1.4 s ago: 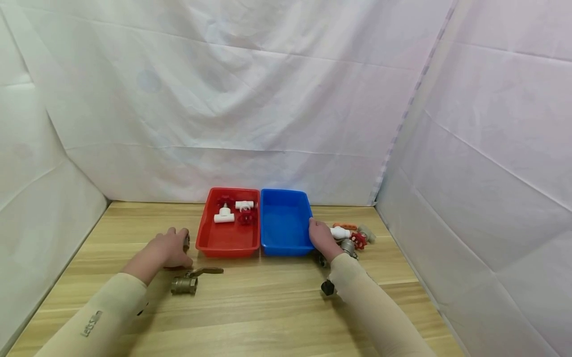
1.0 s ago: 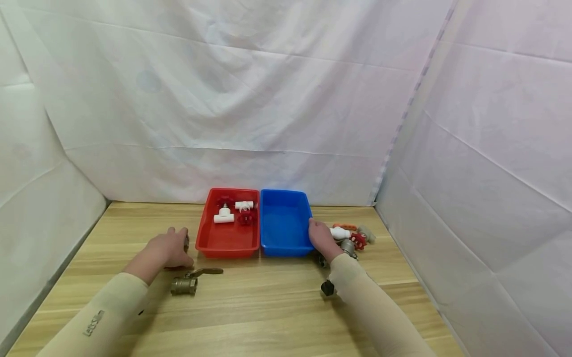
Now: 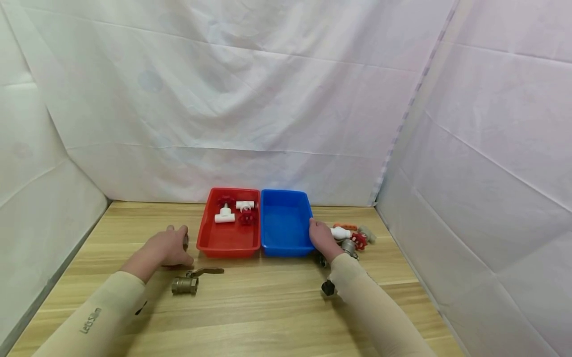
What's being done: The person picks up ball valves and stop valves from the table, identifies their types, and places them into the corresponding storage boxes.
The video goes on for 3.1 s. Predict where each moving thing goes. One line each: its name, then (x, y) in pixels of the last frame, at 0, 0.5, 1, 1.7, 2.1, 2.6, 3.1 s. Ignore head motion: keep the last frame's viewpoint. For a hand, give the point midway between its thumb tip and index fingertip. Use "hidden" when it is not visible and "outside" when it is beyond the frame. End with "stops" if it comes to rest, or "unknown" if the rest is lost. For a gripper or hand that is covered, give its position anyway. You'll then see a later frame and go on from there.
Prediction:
metal stop valve with red handwheel: (181, 246) (180, 245) (177, 238) (175, 228) (180, 221) (188, 215) (196, 208)
left hand: (185, 252) (184, 247) (181, 241) (179, 234) (187, 225) (197, 219) (204, 214)

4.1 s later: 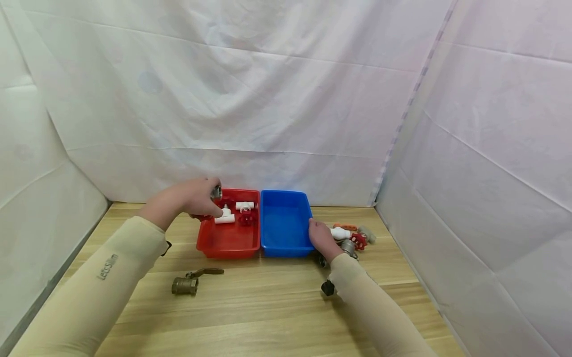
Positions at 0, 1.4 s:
metal stop valve with red handwheel: (212, 199) (229, 198)
left hand: (219, 205) (237, 204)

